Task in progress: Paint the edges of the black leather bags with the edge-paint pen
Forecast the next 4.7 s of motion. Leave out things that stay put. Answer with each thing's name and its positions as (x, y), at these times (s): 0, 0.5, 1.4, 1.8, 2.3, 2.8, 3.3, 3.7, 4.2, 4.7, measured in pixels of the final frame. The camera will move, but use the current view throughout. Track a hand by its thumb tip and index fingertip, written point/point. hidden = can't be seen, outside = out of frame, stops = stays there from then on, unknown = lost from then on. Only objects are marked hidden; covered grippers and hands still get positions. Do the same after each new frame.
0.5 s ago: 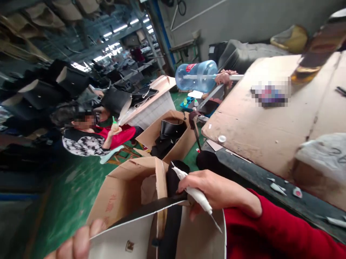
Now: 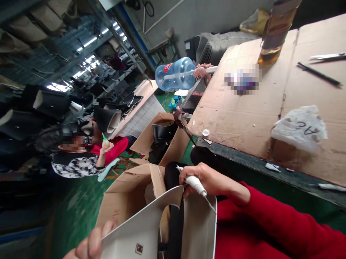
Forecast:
white edge-paint pen: (195, 185) (200, 174) (195, 167) (197, 161) (226, 136) (223, 132) (222, 134) (225, 131) (229, 129) (226, 131)
black leather bag with cream lining: (165, 227) (175, 213) (190, 203) (193, 195) (197, 179) (204, 176) (205, 174) (208, 174) (211, 174) (211, 175)
right hand: (183, 198)/(182, 188) (187, 181)/(187, 176) (183, 168)/(185, 165) (184, 162)/(188, 159) (211, 134)/(210, 128) (210, 131)/(211, 130) (210, 133)/(211, 134) (212, 131)/(212, 131) (215, 132)/(216, 138) (214, 133)/(216, 141)

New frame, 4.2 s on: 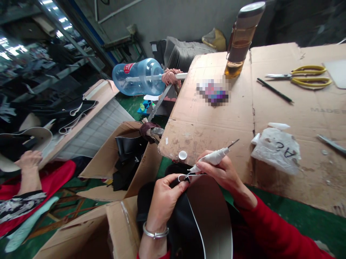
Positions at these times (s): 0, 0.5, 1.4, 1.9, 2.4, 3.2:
white edge-paint pen: (213, 158) (209, 160) (205, 161) (213, 156) (212, 157) (211, 165)
left hand: (190, 182)/(190, 179) (191, 184)/(191, 189) (182, 175)/(181, 172) (182, 176)/(178, 168) (183, 176)/(179, 166) (181, 176)/(176, 170)
right hand: (197, 163)/(198, 171) (195, 165)/(199, 174) (189, 162)/(189, 160) (195, 158)/(193, 156) (196, 163)/(198, 169) (194, 171)/(192, 171)

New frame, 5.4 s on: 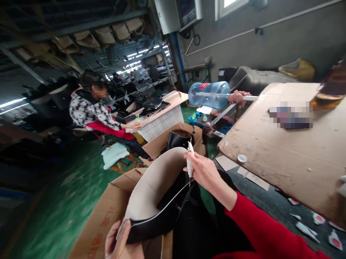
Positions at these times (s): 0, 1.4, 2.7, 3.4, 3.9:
white edge-paint pen: (190, 160) (202, 164) (222, 195) (217, 182) (221, 181)
black leather bag with cream lining: (158, 198) (179, 203) (205, 245) (208, 231) (215, 226)
left hand: (128, 218)/(121, 223) (116, 197)/(125, 186) unknown
right hand: (188, 166)/(185, 161) (192, 167)/(195, 164) (209, 203)/(213, 194) (203, 186)/(208, 180) (209, 182)/(213, 180)

